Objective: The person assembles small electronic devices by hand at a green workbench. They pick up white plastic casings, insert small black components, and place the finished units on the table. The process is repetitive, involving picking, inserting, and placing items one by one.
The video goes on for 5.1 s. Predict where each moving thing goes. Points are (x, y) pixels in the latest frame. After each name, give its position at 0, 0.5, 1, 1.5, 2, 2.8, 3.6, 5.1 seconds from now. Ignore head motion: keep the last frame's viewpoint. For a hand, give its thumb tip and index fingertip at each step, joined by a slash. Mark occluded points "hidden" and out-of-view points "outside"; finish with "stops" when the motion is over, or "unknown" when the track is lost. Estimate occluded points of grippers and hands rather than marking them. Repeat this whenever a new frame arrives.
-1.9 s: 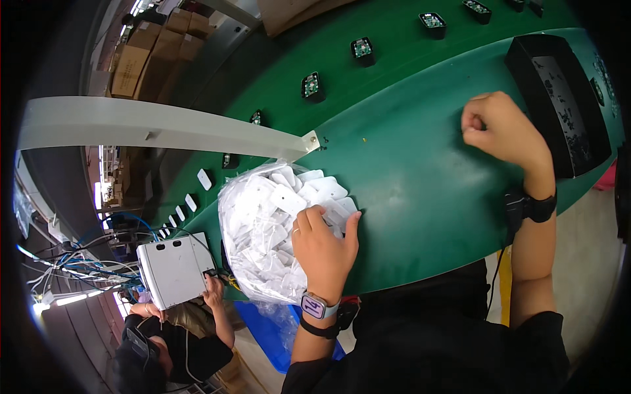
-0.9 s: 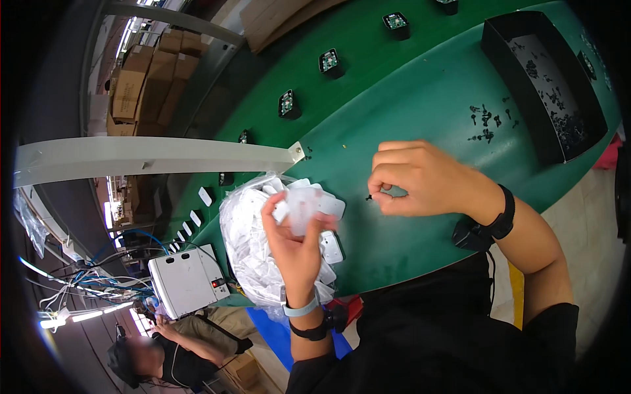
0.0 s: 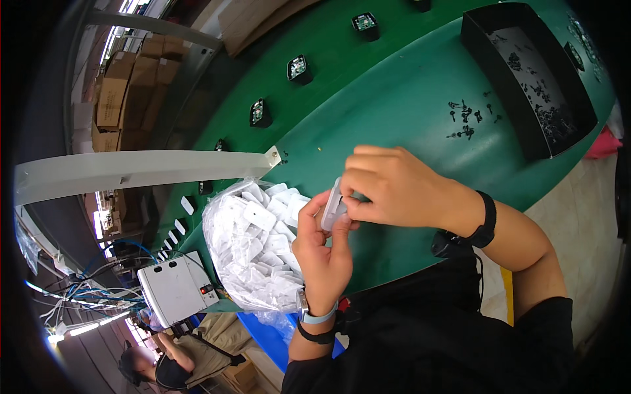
white plastic cover: (333, 205) (322, 219) (356, 163) (345, 150) (344, 178) (342, 178) (353, 167) hidden
small black button: (333, 210) (328, 214) (370, 152) (362, 144) (361, 169) hidden hidden hidden
black housing with circuit board: (205, 186) (205, 186) (205, 186) (203, 211) (203, 247) (313, 187) (313, 183) hidden
left hand: (343, 214)/(330, 194) (323, 218)/(331, 192) (196, 217)/(202, 222) (202, 188)/(197, 192) (203, 261)/(191, 231) (324, 207)/(290, 168) (322, 201)/(292, 166) (276, 221)/(255, 203)
right hand: (352, 198)/(358, 190) (348, 238)/(315, 199) (383, 186)/(349, 130) (377, 183)/(346, 122) (381, 207)/(342, 146) (347, 211)/(325, 165) (340, 201)/(329, 167) (348, 212)/(326, 165)

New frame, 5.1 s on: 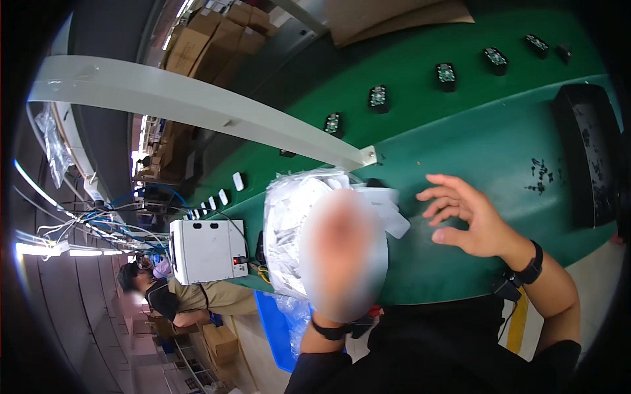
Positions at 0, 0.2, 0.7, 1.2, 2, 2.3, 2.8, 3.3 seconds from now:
left hand: (363, 219)/(346, 196) (255, 186)/(253, 176) (256, 177)/(254, 177) (245, 179)/(240, 179) outside outside outside outside
right hand: (436, 230)/(430, 182) (444, 215)/(439, 189) (454, 198)/(452, 185) (454, 197)/(452, 186) (531, 138)/(529, 135) (537, 182)/(538, 181) (533, 183)/(537, 180) (516, 179)/(522, 174)

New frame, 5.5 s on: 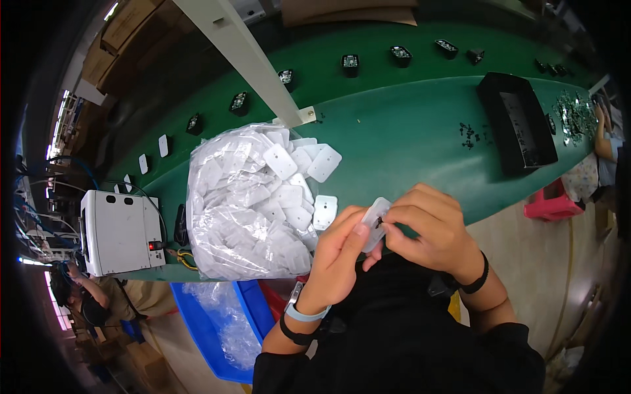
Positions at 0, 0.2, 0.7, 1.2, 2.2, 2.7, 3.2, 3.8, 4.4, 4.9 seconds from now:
white plastic cover: (374, 224) (364, 229) (368, 237) (364, 234) (395, 120) (391, 120) (364, 141) (338, 135) (333, 141) (328, 169)
small black button: (380, 222) (373, 228) (376, 238) (371, 234) (395, 107) (399, 98) (380, 119) hidden hidden hidden
black housing with circuit board: (195, 124) (195, 124) (195, 124) (195, 124) (195, 124) (164, 137) (320, 156) (330, 134) (320, 141) (317, 158)
left hand: (367, 226)/(384, 216) (368, 242)/(377, 221) (365, 244)/(369, 238) (358, 236)/(362, 240) (188, 131)/(185, 135) (168, 131)/(156, 128) (326, 166)/(314, 117) (351, 144)/(339, 108) (348, 138)/(328, 110) (336, 157)/(310, 128)
right hand: (391, 224)/(395, 218) (386, 232)/(391, 229) (387, 246)/(378, 232) (380, 241)/(375, 232) (408, 119)/(370, 91) (412, 111)/(379, 85) (388, 139)/(366, 101) (375, 145)/(358, 107) (371, 148)/(358, 112) (356, 173)/(354, 134)

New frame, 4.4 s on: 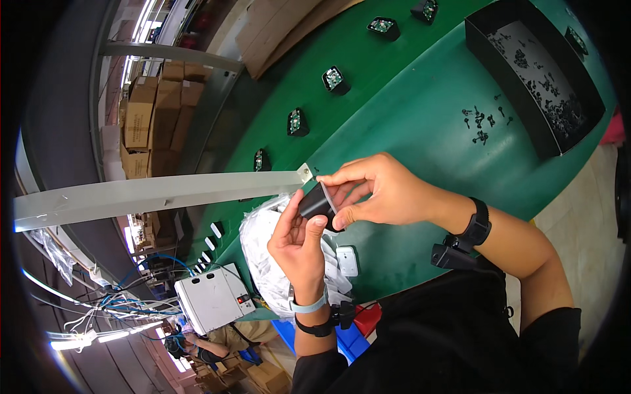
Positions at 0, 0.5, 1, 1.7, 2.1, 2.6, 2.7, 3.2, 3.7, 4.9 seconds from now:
white plastic cover: (328, 198) (329, 223) (229, 209) (216, 228) stops
black housing with circuit board: (315, 205) (309, 220) (259, 224) (221, 226) stops
white plastic cover: (347, 260) (347, 260) (347, 260) (347, 260) (347, 260) (348, 260) (351, 260) (353, 257) (358, 227) (363, 218)
small black button: hidden hidden hidden hidden hidden hidden hidden hidden (355, 223) (361, 211)
left hand: (321, 213)/(297, 190) (327, 224)/(298, 202) (226, 211)/(222, 206) (208, 241)/(208, 238) (350, 268)/(336, 261) (357, 266)/(346, 255) (357, 265)/(347, 255) (351, 260)/(349, 247) (367, 240)/(350, 217) (352, 225)/(352, 206)
right hand: (338, 224)/(320, 182) (345, 237)/(325, 206) (357, 168)/(351, 155) (487, 141)/(487, 137) (481, 136)/(482, 135) (478, 132)/(472, 126) (478, 132)/(475, 128) (468, 131)/(474, 126) (365, 220)/(365, 216) (376, 210)/(378, 207)

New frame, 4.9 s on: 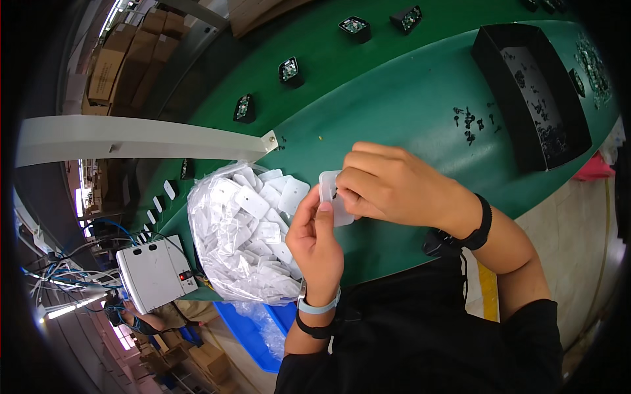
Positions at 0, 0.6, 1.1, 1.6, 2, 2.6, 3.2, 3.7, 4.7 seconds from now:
white plastic cover: (334, 198) (335, 197) (324, 201) (328, 204) (333, 203) (348, 140) (331, 173) (323, 174) (320, 175)
small black button: (336, 189) (338, 191) (327, 201) (331, 203) (335, 203) (352, 132) (331, 167) hidden hidden
black housing with circuit board: (186, 168) (186, 168) (186, 168) (186, 168) (186, 168) (186, 175) (266, 224) (304, 181) (297, 184)
left hand: (322, 204)/(322, 183) (329, 200)/(329, 181) (324, 207)/(321, 188) (328, 211)/(325, 192) (324, 211)/(335, 189) (185, 181)/(173, 182) (252, 243)/(231, 202) (314, 198)/(299, 156) (308, 200)/(294, 156)
right hand: (352, 190)/(357, 187) (351, 191)/(357, 185) (342, 200)/(328, 180) (347, 205)/(333, 183) (344, 241)/(308, 182) (371, 147)/(334, 101) (347, 197)/(312, 140) (332, 214)/(309, 158) (332, 216)/(309, 158)

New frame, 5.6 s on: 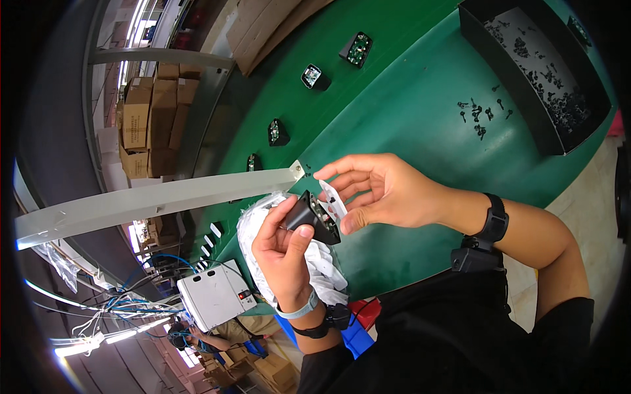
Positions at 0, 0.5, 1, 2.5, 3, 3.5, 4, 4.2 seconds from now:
white plastic cover: (333, 200) (332, 203) (336, 195) (349, 185) (352, 184) (357, 175) stops
small black button: (332, 198) (333, 196) (334, 194) (348, 180) (351, 180) (355, 169) stops
black housing with circuit board: (313, 218) (318, 211) (308, 208) (308, 263) (319, 273) (344, 243) (346, 253) (349, 253)
left hand: (310, 227)/(289, 197) (323, 227)/(298, 195) (284, 215)/(293, 185) (351, 267)/(339, 248) (362, 272)/(350, 258) (350, 245)/(361, 203) (364, 252)/(361, 217) (363, 250)/(365, 220)
right hand: (344, 229)/(317, 179) (345, 235)/(315, 182) (349, 227)/(322, 172) (360, 212)/(332, 156) (363, 209)/(335, 155) (366, 199)/(340, 143) stops

